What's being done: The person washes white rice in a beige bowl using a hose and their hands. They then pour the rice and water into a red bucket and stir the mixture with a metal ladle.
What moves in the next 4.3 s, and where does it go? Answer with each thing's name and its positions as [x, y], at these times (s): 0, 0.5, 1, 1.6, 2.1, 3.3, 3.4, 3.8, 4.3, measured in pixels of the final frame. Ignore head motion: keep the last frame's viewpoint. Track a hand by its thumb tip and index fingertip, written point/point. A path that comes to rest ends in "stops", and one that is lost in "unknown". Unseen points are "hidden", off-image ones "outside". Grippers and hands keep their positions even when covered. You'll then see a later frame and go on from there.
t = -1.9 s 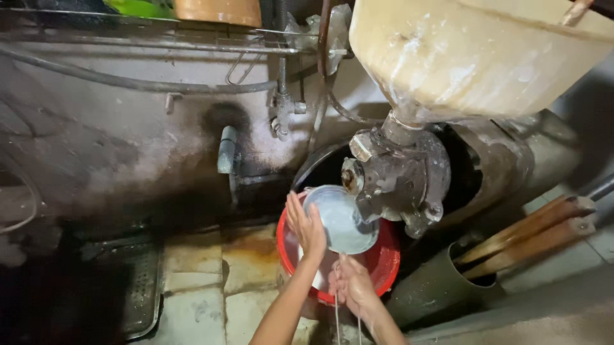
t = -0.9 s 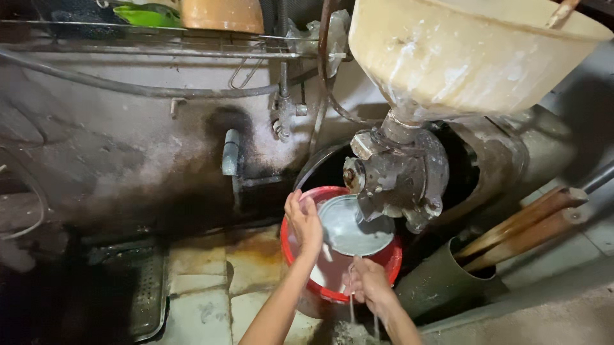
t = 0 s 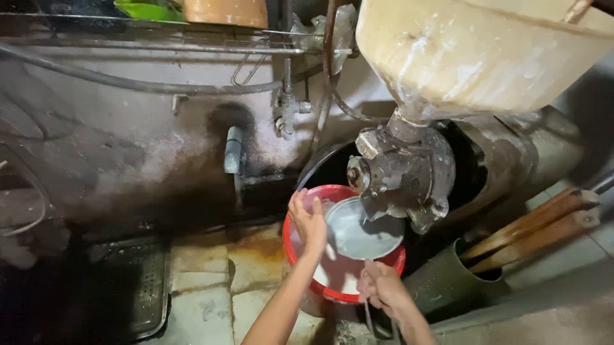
metal mesh strainer with wire handle: [363, 231] [359, 232] [352, 210] [365, 219] [355, 227] [353, 222] [356, 221] [366, 224] [365, 226]
right hand: [366, 260]/[360, 276] [366, 263]/[364, 283] [357, 238]/[350, 247] [363, 246]/[360, 257] [360, 256]/[357, 271] [352, 253]/[344, 266] [356, 250]/[348, 262] [359, 250]/[354, 263] [358, 251]/[354, 264]

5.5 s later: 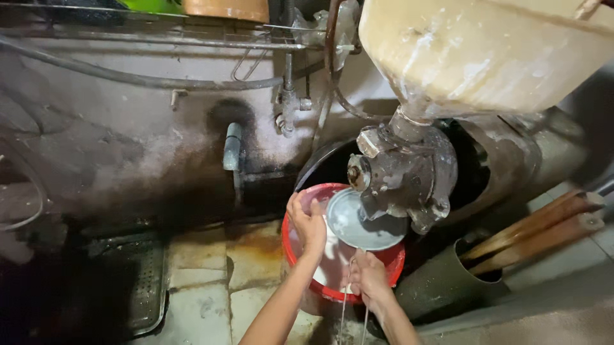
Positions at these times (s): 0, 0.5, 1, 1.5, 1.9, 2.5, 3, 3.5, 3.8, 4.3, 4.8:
metal mesh strainer with wire handle: [364, 222] [367, 223] [360, 224] [363, 223] [353, 222] [365, 225] [366, 224] [368, 224] [364, 227] [365, 222] [352, 209]

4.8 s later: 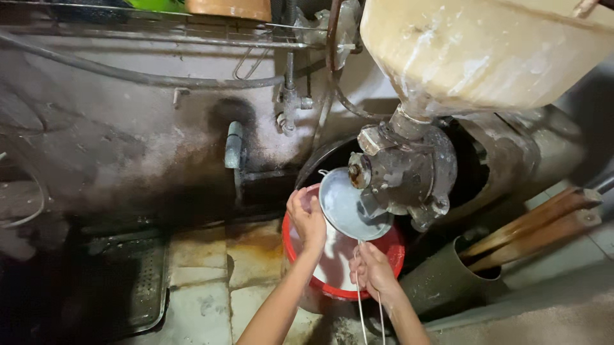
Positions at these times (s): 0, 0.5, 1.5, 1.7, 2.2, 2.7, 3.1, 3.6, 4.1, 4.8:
metal mesh strainer with wire handle: [352, 207] [347, 218] [353, 221] [362, 221] [363, 221] [359, 221] [350, 218] [353, 219] [355, 218] [363, 222]

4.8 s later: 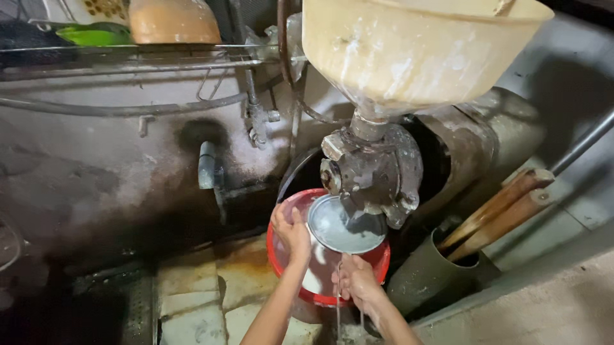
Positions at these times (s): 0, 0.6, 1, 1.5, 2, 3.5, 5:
metal mesh strainer with wire handle: [344, 226] [326, 225] [345, 226] [343, 225] [339, 225] [333, 218] [335, 224]

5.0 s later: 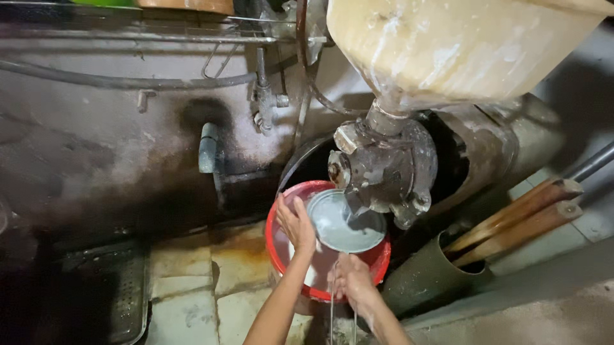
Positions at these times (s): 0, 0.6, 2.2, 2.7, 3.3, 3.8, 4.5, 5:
metal mesh strainer with wire handle: [343, 222] [348, 218] outside stops
left hand: [296, 201]/[280, 195] [297, 202]/[284, 193] [207, 320]/[186, 300] [291, 136]/[264, 135] [348, 79]/[346, 75] outside/[329, 17] [512, 59]/[466, 38] [490, 51]/[453, 69]
right hand: [341, 253]/[335, 266] [334, 246]/[322, 252] [403, 152]/[389, 165] [393, 78]/[384, 86] outside outside outside outside

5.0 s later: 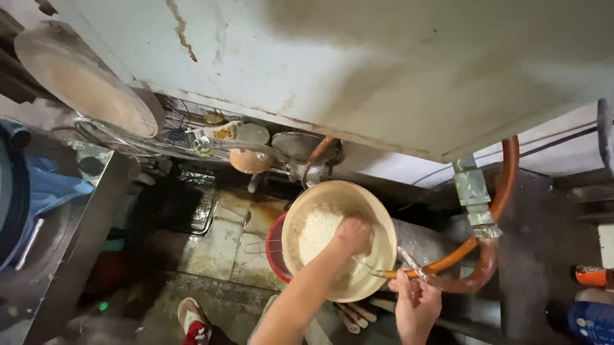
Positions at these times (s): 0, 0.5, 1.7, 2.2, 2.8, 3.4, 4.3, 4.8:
left hand: [372, 246]/[363, 237] [348, 267]/[351, 251] [363, 260]/[364, 238] [356, 272]/[366, 268] [356, 255]/[356, 257] [352, 225]/[361, 236] [357, 258]/[364, 242] [353, 266]/[355, 268]
right hand: [401, 272]/[397, 277] [400, 271]/[406, 277] [404, 274]/[417, 274] [406, 277]/[420, 273] [395, 276]/[411, 278] [394, 273]/[409, 278] [393, 274]/[404, 278] [390, 277]/[402, 280]

